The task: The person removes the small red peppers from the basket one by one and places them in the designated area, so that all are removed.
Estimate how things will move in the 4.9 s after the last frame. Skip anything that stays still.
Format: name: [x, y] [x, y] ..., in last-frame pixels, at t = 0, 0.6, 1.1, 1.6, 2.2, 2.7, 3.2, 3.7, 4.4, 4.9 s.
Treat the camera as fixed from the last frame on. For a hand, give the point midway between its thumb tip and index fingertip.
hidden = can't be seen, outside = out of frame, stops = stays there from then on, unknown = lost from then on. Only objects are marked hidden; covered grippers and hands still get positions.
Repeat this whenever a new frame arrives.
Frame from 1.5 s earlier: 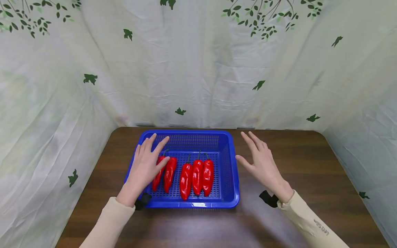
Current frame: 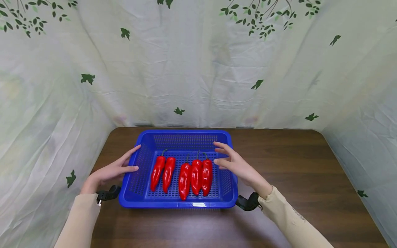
small red pepper: [207, 176] [207, 176] [207, 176] [202, 176] [203, 174] [199, 173] [197, 169] [196, 165] [203, 159] [213, 158]
right hand: [208, 152] [202, 154] [197, 162] [194, 162] [189, 161] [187, 162] [186, 159] [187, 155] [194, 148] [206, 147]

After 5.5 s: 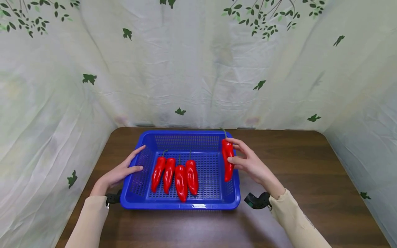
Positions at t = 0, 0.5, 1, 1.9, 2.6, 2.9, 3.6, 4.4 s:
small red pepper: [228, 160] [238, 160] [249, 162] [254, 169] [252, 169] [251, 170] [252, 169] [247, 169]
right hand: [221, 148] [232, 149] [243, 151] [248, 159] [245, 159] stops

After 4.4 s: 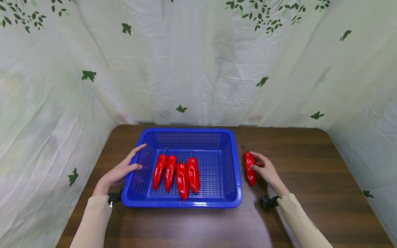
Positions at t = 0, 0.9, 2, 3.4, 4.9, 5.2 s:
right hand: [245, 158] [249, 151] [222, 147] [194, 154] [181, 165] [181, 165]

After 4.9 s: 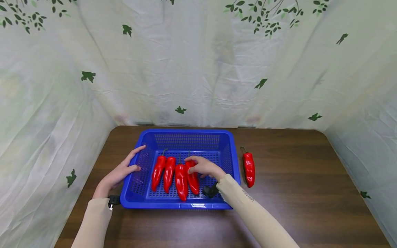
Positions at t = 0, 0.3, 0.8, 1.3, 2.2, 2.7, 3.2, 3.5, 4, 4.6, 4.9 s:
small red pepper: [192, 177] [189, 176] [187, 173] [186, 170] [189, 164] [194, 159] [201, 157] [207, 159] [217, 162] [230, 163] [237, 161]
right hand: [180, 166] [180, 166] [178, 162] [177, 158] [181, 151] [187, 144] [195, 143] [200, 144] [211, 147] [225, 148] [233, 147]

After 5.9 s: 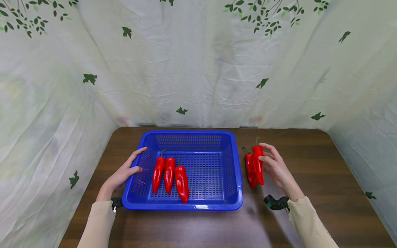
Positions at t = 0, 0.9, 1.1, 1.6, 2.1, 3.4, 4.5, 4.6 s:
right hand: [254, 150] [260, 154] [260, 154] [259, 155] [257, 156] [260, 150] [233, 146] [230, 146]

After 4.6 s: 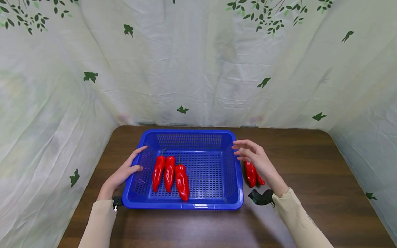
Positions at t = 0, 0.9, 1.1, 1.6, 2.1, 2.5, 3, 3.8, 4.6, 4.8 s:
right hand: [231, 146] [202, 153] [198, 154] [188, 157] [182, 157] [179, 161] [177, 164] [174, 169] stops

